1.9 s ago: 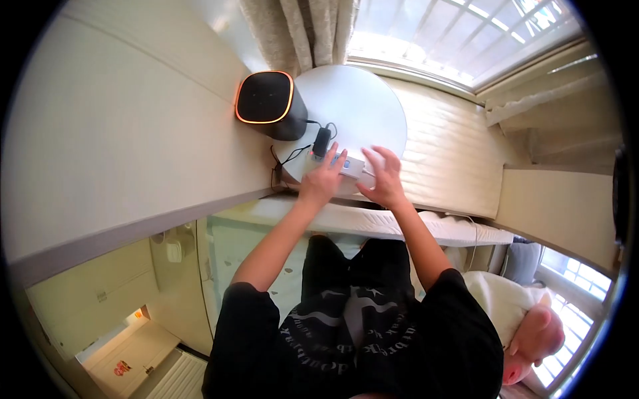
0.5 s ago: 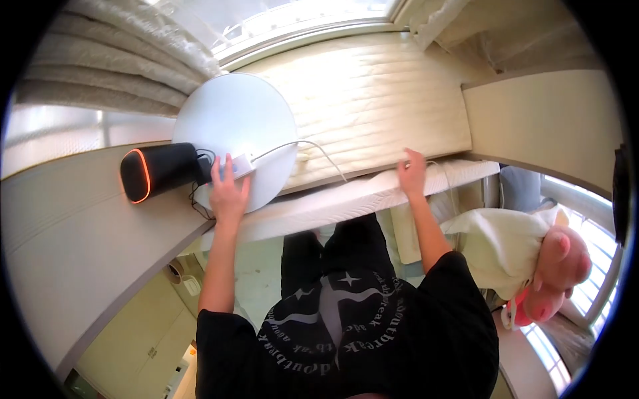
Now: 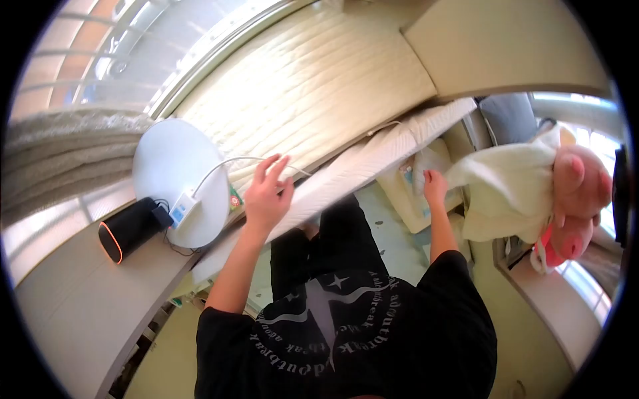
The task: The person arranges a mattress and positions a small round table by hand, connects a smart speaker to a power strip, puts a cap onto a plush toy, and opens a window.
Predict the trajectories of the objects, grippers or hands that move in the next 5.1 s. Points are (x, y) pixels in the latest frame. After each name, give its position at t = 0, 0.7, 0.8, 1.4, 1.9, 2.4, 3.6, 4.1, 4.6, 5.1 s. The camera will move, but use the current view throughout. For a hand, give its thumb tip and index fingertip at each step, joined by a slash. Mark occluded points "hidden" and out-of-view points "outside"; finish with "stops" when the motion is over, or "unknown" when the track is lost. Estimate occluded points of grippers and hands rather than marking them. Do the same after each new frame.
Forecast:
white charger with cable: (416, 148) (476, 229) (483, 240) (456, 308) outside outside (128, 276) (129, 268) (127, 271) (124, 275)
left hand: (290, 180)/(288, 158) (443, 228)/(467, 208) (442, 238)/(460, 214) (407, 258)/(398, 262) (235, 326)/(273, 323) (126, 373)/(156, 370) (212, 298)/(213, 293) (209, 299)/(211, 293) (195, 301)/(196, 294) (186, 301)/(187, 295)
right hand: (427, 171)/(428, 172) (473, 238)/(472, 240) (480, 248)/(479, 249) (528, 336)/(522, 332) (356, 266)/(350, 229) (250, 238)/(222, 209) (171, 230)/(153, 214) (170, 225)/(152, 214) (171, 220)/(155, 212) (167, 217)/(162, 216)

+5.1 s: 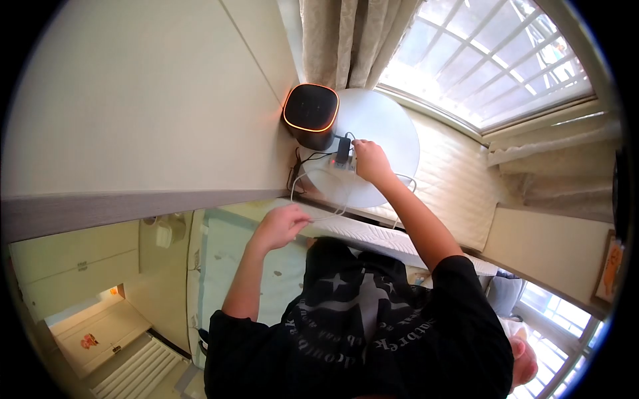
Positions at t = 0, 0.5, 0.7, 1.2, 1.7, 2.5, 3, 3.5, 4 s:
white charger with cable: (353, 156) (361, 158) (364, 162) (368, 167) (363, 167) (367, 166) (359, 161) stops
left hand: (305, 224)/(309, 221) (331, 193)/(337, 199) (342, 188)/(350, 193) (379, 236)/(381, 239) (334, 226)/(332, 221) (359, 192)/(363, 205) (339, 165)/(336, 165) (321, 185)/(317, 177) (325, 178)/(321, 171)
right hand: (361, 159)/(358, 153) (377, 168)/(375, 145) (395, 188)/(389, 181) (374, 202)/(369, 207) (397, 190)/(390, 196) (373, 208)/(365, 176) (359, 188)/(365, 191) (354, 186)/(356, 189) (359, 194)/(358, 201)

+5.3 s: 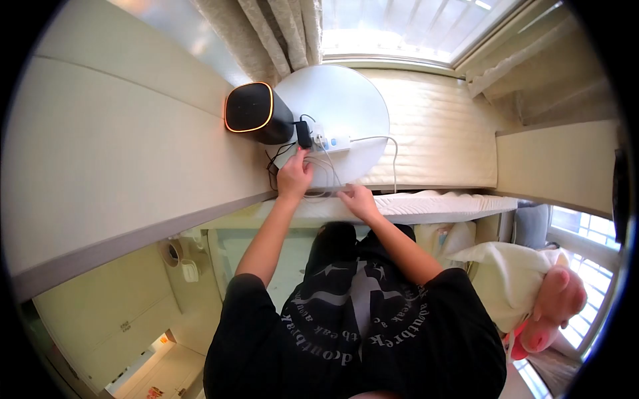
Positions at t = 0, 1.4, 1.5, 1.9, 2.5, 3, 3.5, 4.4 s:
large pink plush toy: (554, 304) (554, 304) (554, 304) (554, 304) (554, 304) (548, 308) (564, 337) (524, 312)
left hand: (308, 164)/(307, 153) (394, 218)/(408, 203) (395, 217)/(408, 203) (395, 215)/(408, 194) (491, 277)/(502, 267) (499, 289)/(505, 283) (534, 312)/(547, 302) (525, 307)/(527, 303)
right hand: (339, 193)/(344, 190) (437, 295)/(438, 293) (438, 298)/(440, 295) (455, 311)/(459, 310) (526, 333)/(517, 351) (534, 339)/(531, 343) (564, 343)/(563, 344) (526, 330)/(531, 329)

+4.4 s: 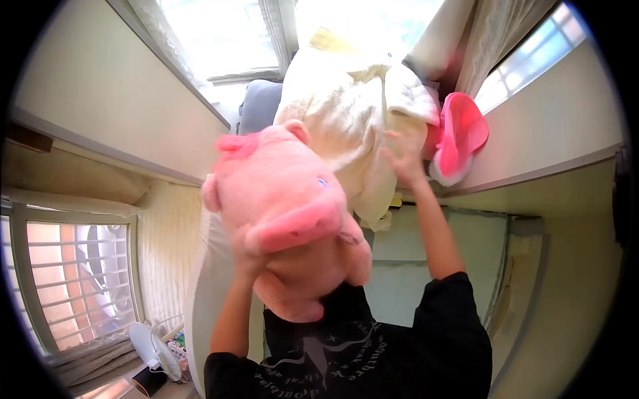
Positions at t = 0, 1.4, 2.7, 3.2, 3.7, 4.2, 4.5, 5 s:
large pink plush toy: (292, 219) (110, 313) (116, 311) (115, 308) (108, 301) (83, 314) (64, 329) (64, 329)
bright pink cap with white trim: (457, 137) (176, 277) (158, 312) (155, 300) (154, 295) (120, 302) (86, 315) (89, 313)
left hand: (266, 236)/(259, 231) (79, 327)/(75, 328) (118, 318)/(105, 323) (110, 315)/(111, 311) (103, 306)/(102, 304) (98, 320)/(90, 319) (112, 318)/(99, 288) (79, 317)/(79, 301)
right hand: (384, 152)/(388, 134) (204, 250)/(197, 252) (143, 282)/(140, 271) (129, 280)/(130, 254) (138, 276)/(137, 257) (116, 277)/(124, 279) (73, 291)/(80, 291) (101, 285)/(105, 285)

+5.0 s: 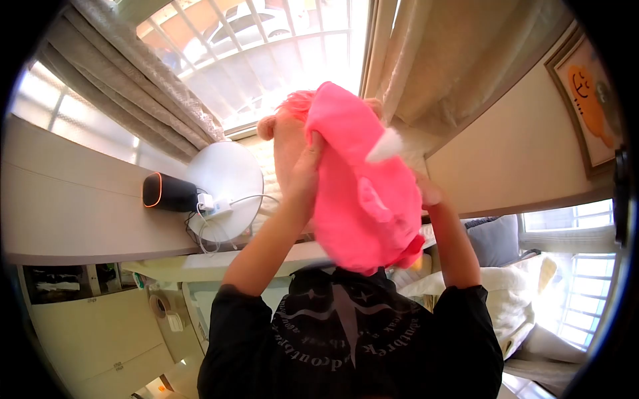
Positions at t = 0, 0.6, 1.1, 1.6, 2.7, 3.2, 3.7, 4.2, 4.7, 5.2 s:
bright pink cap with white trim: (361, 185) (312, 189) (316, 198) (319, 214) (315, 215) (320, 214) (325, 206) (312, 179) (327, 175) (329, 172)
left hand: (310, 127)/(334, 112) (244, 110)/(280, 106) (250, 139)/(259, 140) (341, 185)/(330, 174) (256, 177)/(263, 179) (285, 180)/(284, 175) (250, 180)/(260, 179) (243, 121)/(257, 119) (282, 148)/(280, 148) (282, 137)/(280, 138)
right hand: (394, 181)/(376, 169) (371, 197)/(353, 178) (400, 208)/(380, 188) (350, 207)/(346, 172) (411, 200)/(397, 174) (377, 191)/(368, 182) (387, 167)/(383, 163) (387, 144)/(374, 142) (354, 121)/(357, 122) (355, 123)/(365, 117)

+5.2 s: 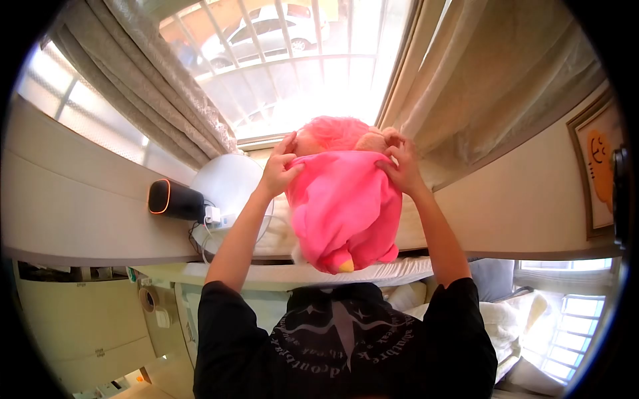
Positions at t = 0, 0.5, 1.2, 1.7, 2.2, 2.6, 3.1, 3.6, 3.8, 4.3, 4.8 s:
large pink plush toy: (339, 138) (339, 138) (339, 138) (339, 138) (339, 138) (339, 138) (337, 184) (333, 227) (332, 243) (332, 248) (336, 243)
bright pink cap with white trim: (345, 207) (341, 196) (339, 203) (344, 207) (345, 205) (339, 200) (338, 192) (341, 184) (342, 180) (342, 187) (351, 184)
left hand: (302, 166)/(300, 166) (301, 152)/(301, 151) (298, 155)/(299, 153) (299, 158)/(303, 164) (300, 151)/(295, 155) (295, 152)/(294, 159) (280, 166)/(281, 167) (277, 196)/(297, 187) (278, 199)/(306, 187) (285, 200)/(312, 184) (293, 190)/(305, 186)
right hand: (377, 161)/(388, 156) (370, 142)/(375, 142) (361, 146)/(365, 142) (357, 146)/(359, 152) (385, 163)/(380, 169) (399, 177)/(393, 184) (387, 158)/(386, 167) (399, 140)/(398, 147) (396, 136)/(392, 144) (408, 189)/(399, 188) (413, 137)/(411, 134)

